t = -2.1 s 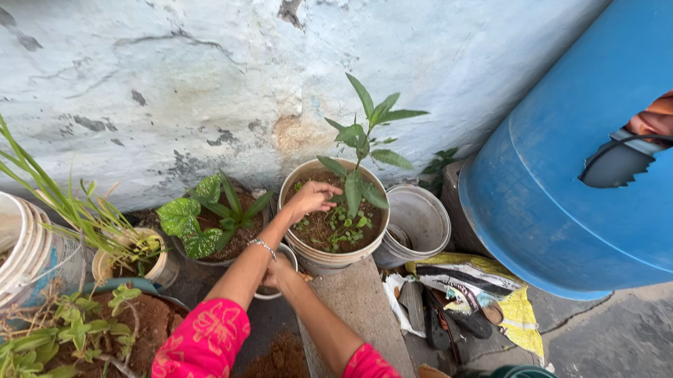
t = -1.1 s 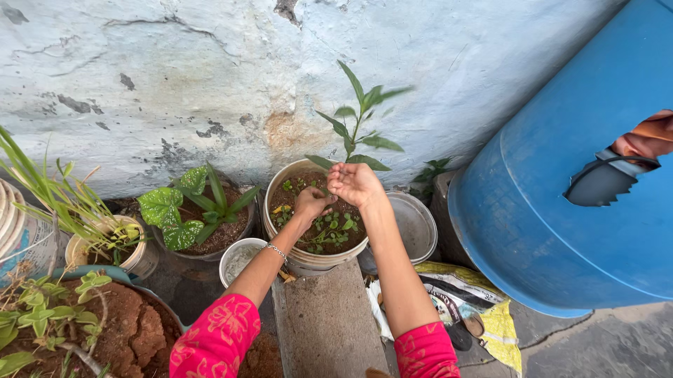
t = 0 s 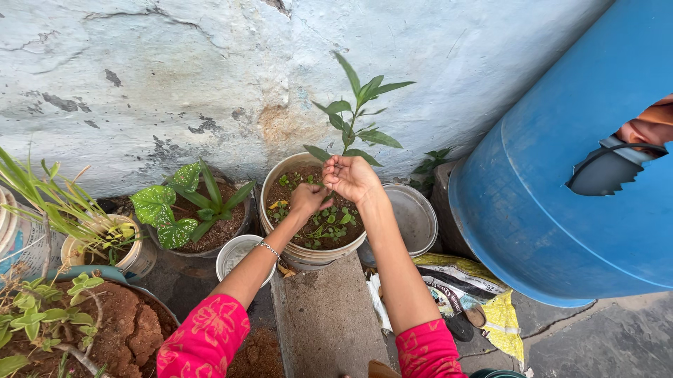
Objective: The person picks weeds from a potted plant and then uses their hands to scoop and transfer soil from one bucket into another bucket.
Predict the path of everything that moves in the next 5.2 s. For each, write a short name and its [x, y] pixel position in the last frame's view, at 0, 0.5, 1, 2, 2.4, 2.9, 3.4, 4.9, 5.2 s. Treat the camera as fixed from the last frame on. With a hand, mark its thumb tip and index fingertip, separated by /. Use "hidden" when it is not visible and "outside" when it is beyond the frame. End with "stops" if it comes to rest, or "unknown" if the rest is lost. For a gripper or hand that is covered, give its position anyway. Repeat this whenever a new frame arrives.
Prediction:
small yellow leaf: [276, 205] [276, 205] [276, 205] [276, 205] [276, 205] [276, 205] [276, 205] hidden [281, 285]
left hand: [328, 191]/[328, 199] [328, 194]/[327, 188] [332, 193]/[330, 197] [332, 201]/[332, 196] [328, 183]/[326, 187] [267, 191]/[276, 184] [258, 193]/[257, 191] [277, 214]/[280, 211] [275, 211]/[277, 208]
right hand: [335, 161]/[334, 160] [334, 161]/[334, 160] [332, 160]/[331, 159] [335, 160]/[331, 160] [328, 161]/[322, 165] [266, 242]/[260, 242] [291, 203]/[284, 195] [294, 276]/[292, 274] [292, 269]/[288, 265]

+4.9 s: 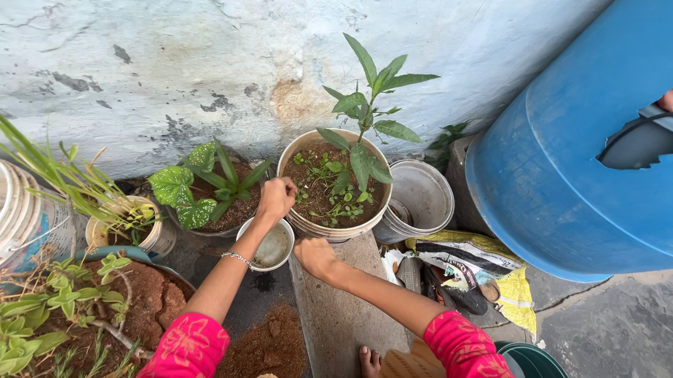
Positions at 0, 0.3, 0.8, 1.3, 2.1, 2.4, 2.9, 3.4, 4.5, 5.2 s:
left hand: [291, 191]/[295, 189] [290, 188]/[292, 185] [286, 177]/[289, 176] [284, 178]/[287, 175] [312, 203]/[318, 198] [317, 211]/[319, 193] [316, 211]/[318, 197] [316, 201]/[317, 195] [306, 198]/[318, 193] [297, 188]/[308, 181]
right hand: [309, 252]/[307, 250] [308, 246]/[304, 242] [281, 242]/[279, 233] [258, 255]/[259, 254] [371, 178]/[369, 174] [364, 181]/[364, 175] [363, 168]/[364, 167] [385, 192]/[381, 189] [313, 228]/[310, 222] [317, 232]/[309, 230]

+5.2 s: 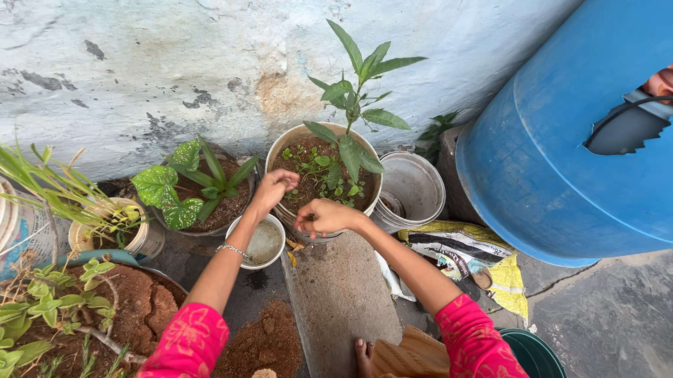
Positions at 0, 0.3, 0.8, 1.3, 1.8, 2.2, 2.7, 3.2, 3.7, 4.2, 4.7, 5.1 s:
left hand: [286, 184]/[298, 177] [274, 182]/[285, 176] [268, 187]/[282, 175] stops
right hand: [308, 228]/[300, 226] [301, 237]/[316, 232] [313, 187]/[304, 176] [302, 178]/[293, 175] [294, 176]/[295, 173] [306, 217]/[298, 219] [285, 187]/[278, 182] [290, 195]/[283, 191] [285, 197]/[281, 189] [286, 195]/[278, 184] [285, 184]/[283, 181] [299, 216]/[296, 215]

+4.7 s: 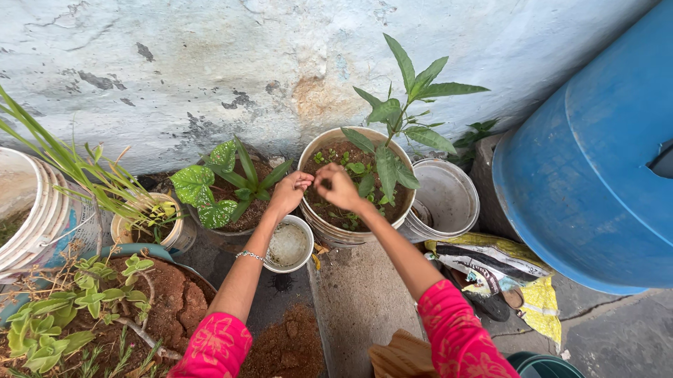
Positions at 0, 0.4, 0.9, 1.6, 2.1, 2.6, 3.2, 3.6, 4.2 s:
right hand: [319, 189]/[317, 186] [334, 222]/[330, 221] [332, 232]/[331, 230] [334, 250]/[327, 243] [330, 199]/[317, 192] [344, 152]/[341, 151] [344, 154]/[346, 149] [346, 155]/[344, 152] [329, 156]/[331, 160]

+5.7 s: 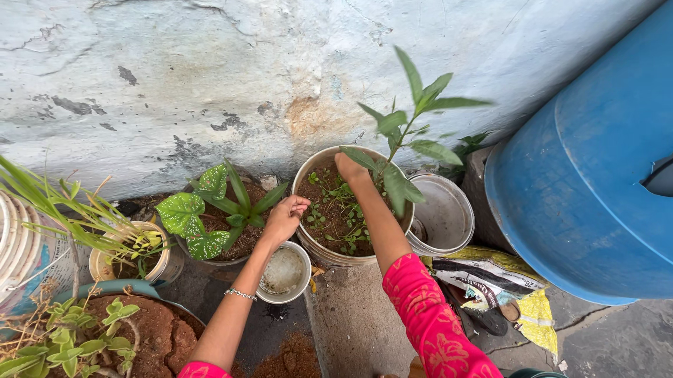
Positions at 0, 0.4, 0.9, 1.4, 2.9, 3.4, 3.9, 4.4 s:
right hand: [343, 159]/[346, 160] [332, 171]/[334, 168] [343, 284]/[336, 269] [348, 290]/[334, 273] [403, 176]/[393, 160] [390, 212]/[381, 208] [384, 210]/[381, 206] [386, 211]/[380, 203]

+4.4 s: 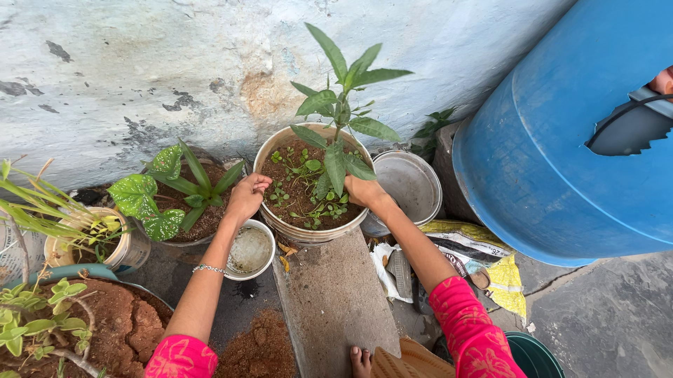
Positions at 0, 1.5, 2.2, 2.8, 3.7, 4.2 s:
right hand: [352, 191]/[347, 183] [357, 163]/[346, 153] [346, 171]/[335, 157] [345, 164]/[338, 147] [355, 175]/[356, 162] [402, 204]/[398, 194]

